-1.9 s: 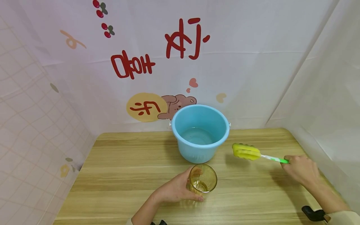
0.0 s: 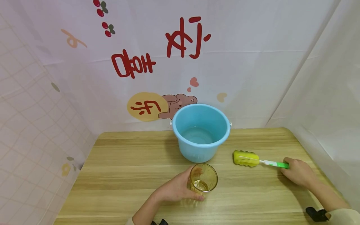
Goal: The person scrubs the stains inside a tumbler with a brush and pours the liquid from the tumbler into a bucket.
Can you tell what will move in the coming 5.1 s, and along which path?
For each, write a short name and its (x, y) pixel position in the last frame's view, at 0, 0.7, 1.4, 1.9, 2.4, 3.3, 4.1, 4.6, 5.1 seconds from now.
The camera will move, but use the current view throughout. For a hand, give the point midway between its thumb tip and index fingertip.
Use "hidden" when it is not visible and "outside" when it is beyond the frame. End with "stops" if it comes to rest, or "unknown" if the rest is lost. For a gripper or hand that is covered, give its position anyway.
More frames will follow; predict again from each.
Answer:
right hand: (285, 170) (284, 170) (280, 160) (271, 154) (259, 150) (237, 140) (227, 133) stops

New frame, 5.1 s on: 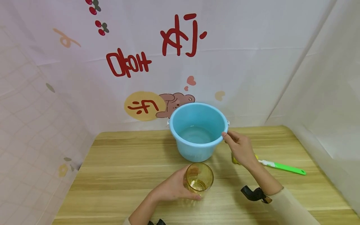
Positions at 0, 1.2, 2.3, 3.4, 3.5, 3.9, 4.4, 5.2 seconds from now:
clear amber tumbler: (199, 179) (192, 173) (167, 150) (158, 130) (159, 129) (160, 127) (162, 125) (166, 122)
left hand: (202, 183) (196, 177) (171, 150) (161, 127) (161, 126) (163, 126) (167, 123) (167, 118)

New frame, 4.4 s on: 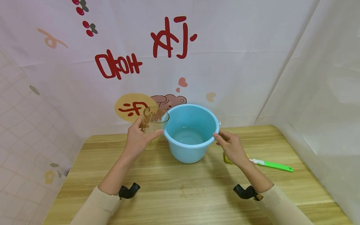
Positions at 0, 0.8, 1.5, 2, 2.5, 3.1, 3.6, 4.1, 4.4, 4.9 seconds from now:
clear amber tumbler: (154, 127) (158, 124) (160, 123) stops
left hand: (159, 125) (159, 120) (161, 120) (165, 121) (164, 120) (166, 121) (167, 121) stops

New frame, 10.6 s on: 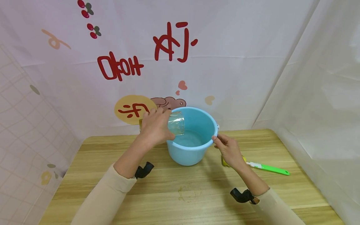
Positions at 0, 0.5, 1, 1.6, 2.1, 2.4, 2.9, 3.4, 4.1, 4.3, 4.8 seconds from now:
clear amber tumbler: (165, 124) (165, 124) (162, 124) (160, 126) (159, 126) (159, 127) (157, 128) (153, 134) (152, 140) (152, 144) (159, 152)
left hand: (172, 125) (172, 125) (171, 123) (168, 124) (166, 125) (164, 125) (158, 126) (155, 133) (154, 141) (155, 144) (163, 154)

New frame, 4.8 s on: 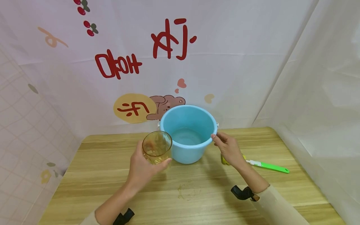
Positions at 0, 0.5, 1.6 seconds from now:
clear amber tumbler: (157, 151) (165, 157) (184, 170)
left hand: (162, 152) (170, 159) (188, 173)

